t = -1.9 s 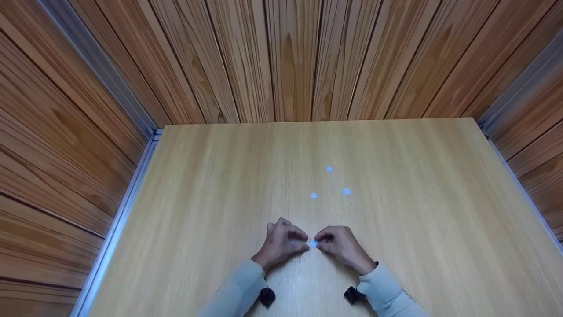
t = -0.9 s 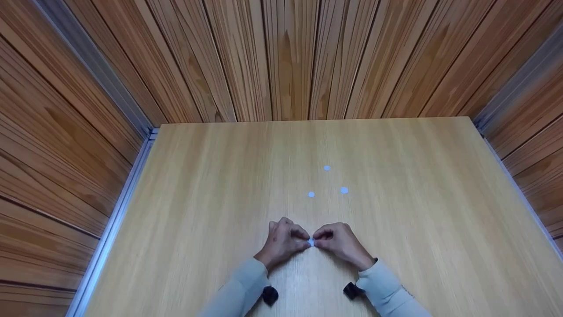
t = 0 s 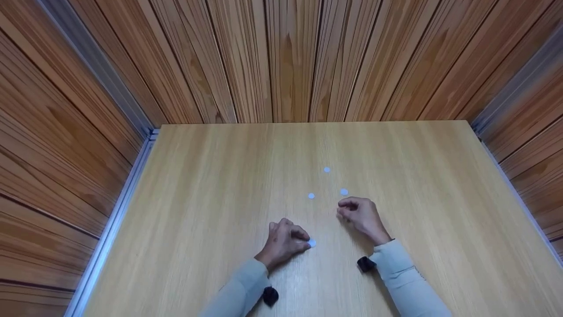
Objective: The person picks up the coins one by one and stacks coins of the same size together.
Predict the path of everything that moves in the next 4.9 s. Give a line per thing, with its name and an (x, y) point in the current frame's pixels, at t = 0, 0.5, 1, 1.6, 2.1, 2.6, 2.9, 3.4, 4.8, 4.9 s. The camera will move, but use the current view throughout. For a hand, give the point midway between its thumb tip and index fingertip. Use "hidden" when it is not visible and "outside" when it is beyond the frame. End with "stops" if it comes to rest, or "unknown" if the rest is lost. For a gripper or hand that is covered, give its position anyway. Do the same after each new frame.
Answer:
large silver coin: (344, 192) (344, 192) (344, 191) (344, 193) (345, 195) (342, 198) (341, 202) (332, 216) (315, 242) (315, 242)
right hand: (343, 209) (349, 196) (348, 192) (347, 193) (348, 194) (347, 199) (346, 202) (337, 216) (319, 242) (319, 242)

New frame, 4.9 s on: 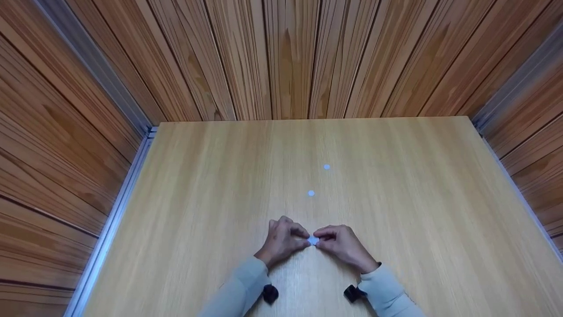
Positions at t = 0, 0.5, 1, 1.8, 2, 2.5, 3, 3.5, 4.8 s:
right hand: (319, 240) (318, 240) (317, 240) (316, 240) (316, 240) (315, 240) (315, 239) (317, 240) (322, 210)

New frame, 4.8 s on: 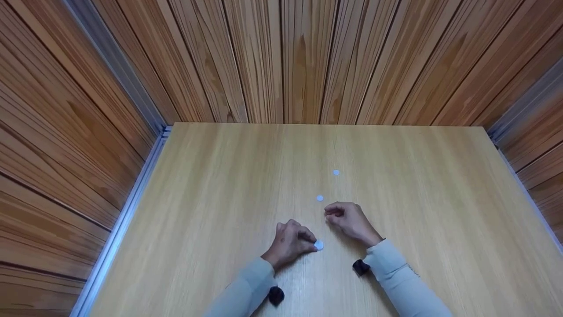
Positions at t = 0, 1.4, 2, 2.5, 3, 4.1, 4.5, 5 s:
small silver coin: (319, 198) (319, 199) (320, 204) (330, 214) (336, 224) (343, 245) stops
right hand: (330, 215) (322, 198) (324, 203) (334, 212) (340, 221) (346, 242) stops

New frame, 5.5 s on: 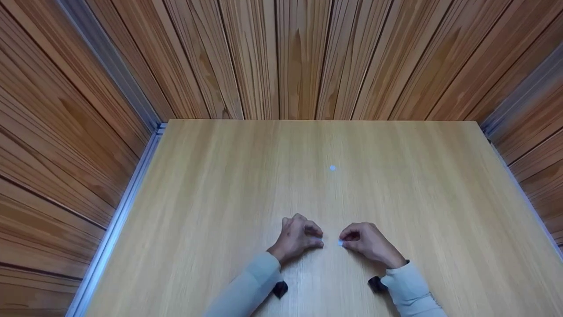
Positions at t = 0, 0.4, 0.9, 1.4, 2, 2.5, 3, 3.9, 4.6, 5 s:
large silver coin: (307, 239) (299, 238) (290, 237) stops
small silver coin: (332, 167) (332, 167) (332, 167) (332, 167) (332, 167) (332, 167) (332, 167) (332, 171) (338, 175) (343, 181)
left hand: (328, 239) (335, 240) (341, 241) stops
right hand: (345, 242) (345, 242) (346, 244) (347, 244) (351, 234) (357, 194) (345, 173) (336, 169) (341, 174) (349, 180)

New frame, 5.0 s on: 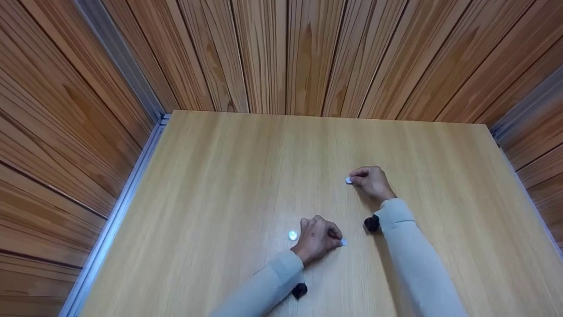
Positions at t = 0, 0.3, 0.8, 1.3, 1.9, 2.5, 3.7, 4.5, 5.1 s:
small silver coin: (348, 180) (352, 190) (353, 204) (354, 220) (350, 237) (346, 241) stops
right hand: (354, 180) (357, 189) (358, 202) (358, 219) (354, 234) (351, 240) (351, 243) stops

